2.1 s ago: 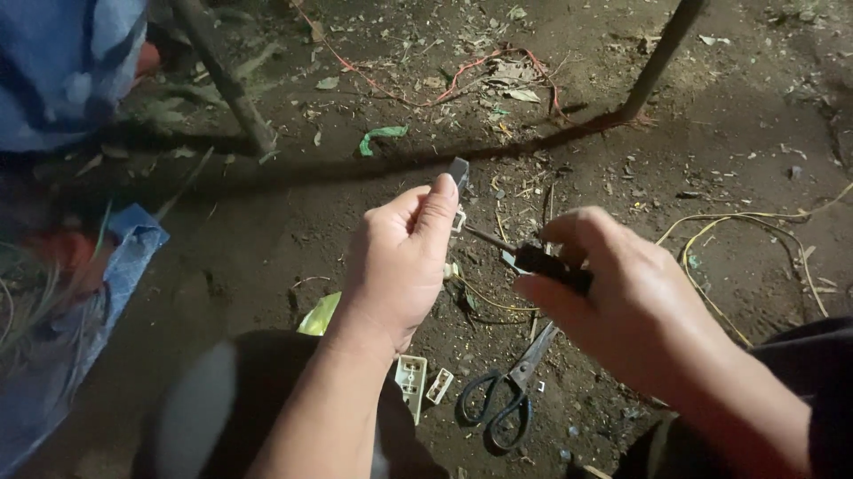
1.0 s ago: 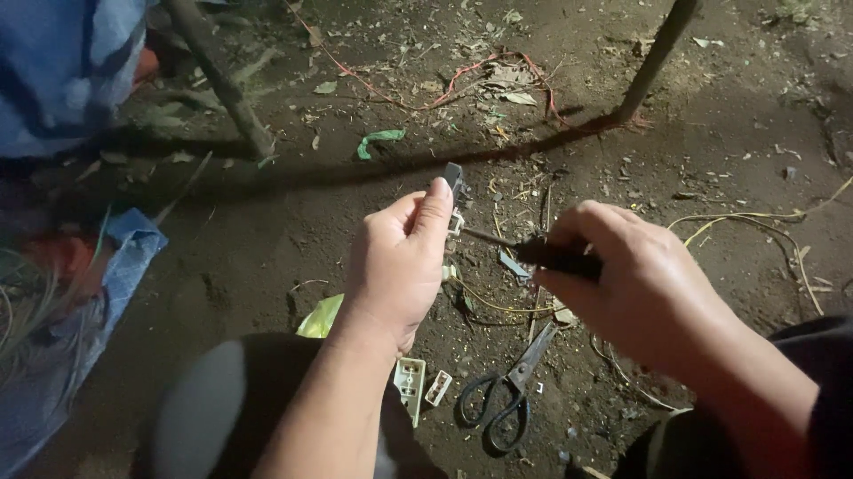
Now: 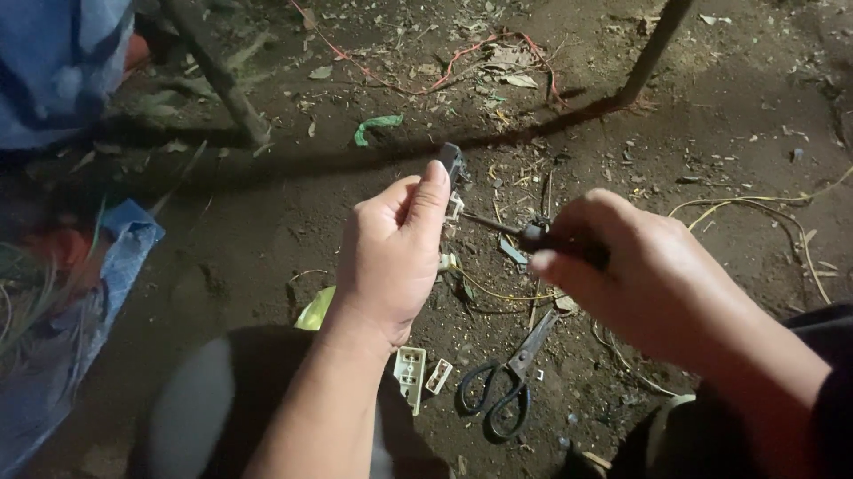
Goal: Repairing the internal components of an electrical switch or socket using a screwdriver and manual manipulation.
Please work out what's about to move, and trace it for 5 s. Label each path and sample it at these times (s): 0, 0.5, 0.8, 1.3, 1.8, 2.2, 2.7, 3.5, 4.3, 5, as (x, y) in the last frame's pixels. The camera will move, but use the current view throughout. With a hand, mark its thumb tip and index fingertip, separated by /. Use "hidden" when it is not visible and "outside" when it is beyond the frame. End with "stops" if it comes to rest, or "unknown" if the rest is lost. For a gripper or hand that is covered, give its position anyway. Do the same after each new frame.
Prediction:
black electrical switch base: (450, 197) (454, 195) (452, 199) (453, 200) (453, 207) (460, 193) (438, 186) (419, 191) (427, 194) (433, 193)
black-handled screwdriver: (536, 238) (537, 237) (539, 240) (538, 241) (538, 245) (549, 256) (552, 227) stops
left hand: (438, 176)/(459, 211) (442, 177)/(463, 207) (442, 182)/(463, 212) (441, 181)/(461, 215) (440, 183)/(465, 197) (447, 182)/(476, 176) (400, 153)/(472, 160) (377, 144)/(450, 129) (389, 149)/(455, 139) (453, 195)/(456, 148)
right hand: (545, 266)/(562, 251) (557, 250)/(548, 251) (557, 268)/(557, 247) (553, 274)/(568, 239) (553, 262)/(554, 262) (578, 244)/(551, 283) (572, 229)/(572, 278) (563, 279)/(567, 242) (566, 258)/(562, 234) (562, 266)/(562, 245)

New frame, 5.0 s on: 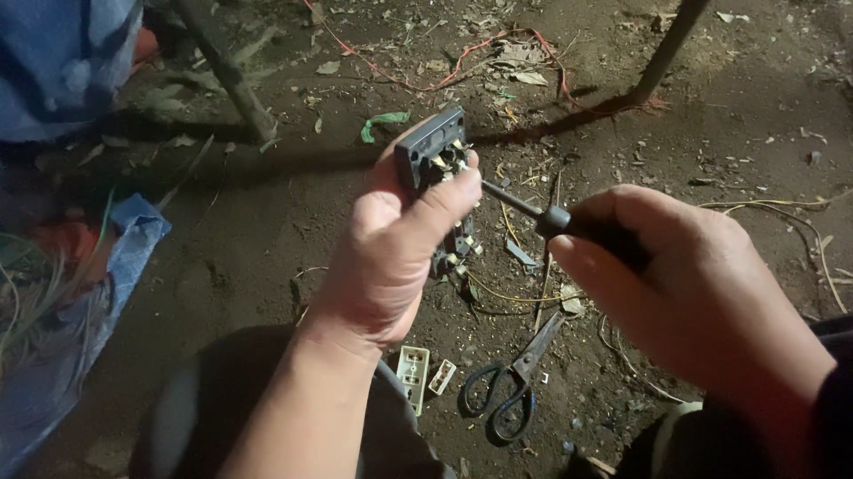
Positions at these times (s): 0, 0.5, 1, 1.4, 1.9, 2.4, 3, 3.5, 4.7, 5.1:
black electrical switch base: (441, 189) (434, 187) (439, 204) (451, 207) (493, 230) (513, 236) (520, 239) (522, 237) stops
black-handled screwdriver: (557, 224) (552, 226) (562, 218) (569, 212) (622, 178) (604, 199) (594, 200) (594, 206) (597, 196) (598, 191)
left hand: (463, 191)/(466, 143) (461, 189)/(458, 149) (425, 163)/(448, 153) (434, 173)/(471, 174) (475, 196)/(485, 201) (506, 211)/(529, 202) (515, 219)/(535, 206) (509, 213)/(482, 158) (506, 215)/(503, 213) (492, 208)/(488, 222)
right hand: (574, 264)/(574, 243) (573, 269)/(575, 235) (575, 257)/(579, 238) (582, 246)/(584, 232) (573, 204)/(560, 203) (576, 204)/(571, 222) (570, 213)/(571, 227) (574, 210)/(569, 228) (574, 206)/(565, 219) (570, 202)/(566, 218)

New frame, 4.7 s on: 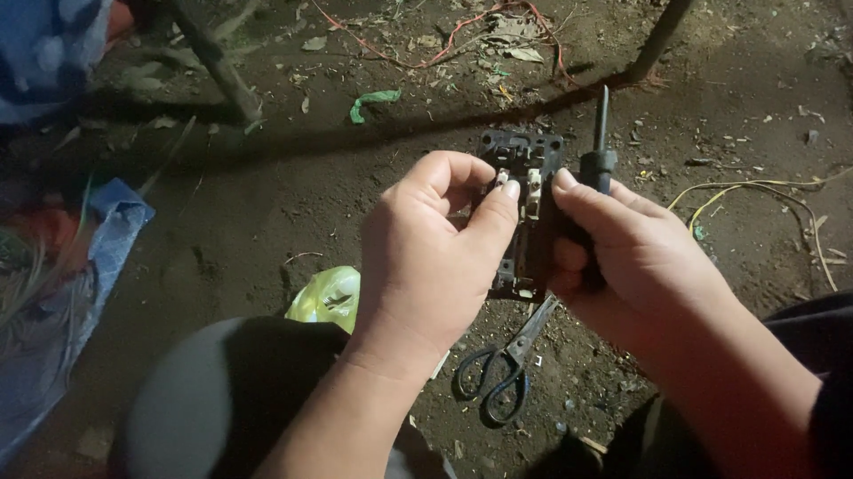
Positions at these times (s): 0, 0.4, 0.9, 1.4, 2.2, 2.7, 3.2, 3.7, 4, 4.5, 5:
black electrical switch base: (525, 216) (520, 212) (522, 209) (506, 215) (455, 170) (455, 169) (455, 168) (458, 169) (469, 154) (473, 142) (481, 163)
black-handled screwdriver: (596, 174) (598, 169) (607, 167) (598, 166) (567, 198) (567, 199) (567, 195) (572, 195) (576, 202) (576, 208) (577, 233)
left hand: (501, 195)/(497, 192) (485, 188)/(482, 203) (486, 178)/(487, 200) (456, 153)/(545, 178) (427, 132)/(466, 147) (426, 131)/(464, 149) (424, 131)/(460, 149) (440, 137)/(475, 142) (458, 150)/(487, 175) (470, 158)/(487, 192) (488, 184)/(497, 169)
right hand: (571, 185)/(561, 199) (567, 181)/(563, 198) (574, 178)/(566, 193) (569, 179)/(550, 196) (593, 246)/(569, 194) (592, 244)/(573, 190) (593, 243)/(571, 191) (600, 237)/(575, 182) (605, 230)/(583, 193) (591, 243)/(593, 216) (581, 278)/(597, 241)

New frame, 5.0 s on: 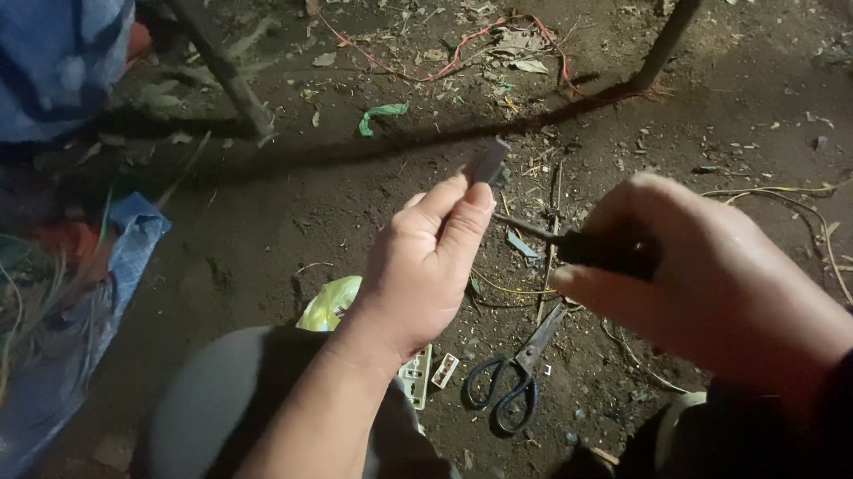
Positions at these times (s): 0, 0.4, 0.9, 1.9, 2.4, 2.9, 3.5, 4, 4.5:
black-handled screwdriver: (573, 246) (573, 232) (567, 238) (560, 237) (561, 226) stops
left hand: (483, 201)/(493, 186) (479, 202)/(489, 196) (475, 194)/(489, 193) (474, 198)/(477, 184) (472, 193)/(477, 174) (471, 190)/(477, 179) (470, 193)/(473, 175) (471, 193)/(479, 189) (474, 189)/(485, 193)
right hand: (578, 290)/(594, 254) (590, 253)/(588, 242) (584, 271)/(590, 239) (573, 276)/(576, 244) (578, 248)/(575, 245) (577, 247)/(569, 233) (574, 254)/(565, 250) (579, 245)/(570, 243) (575, 258)/(568, 234)

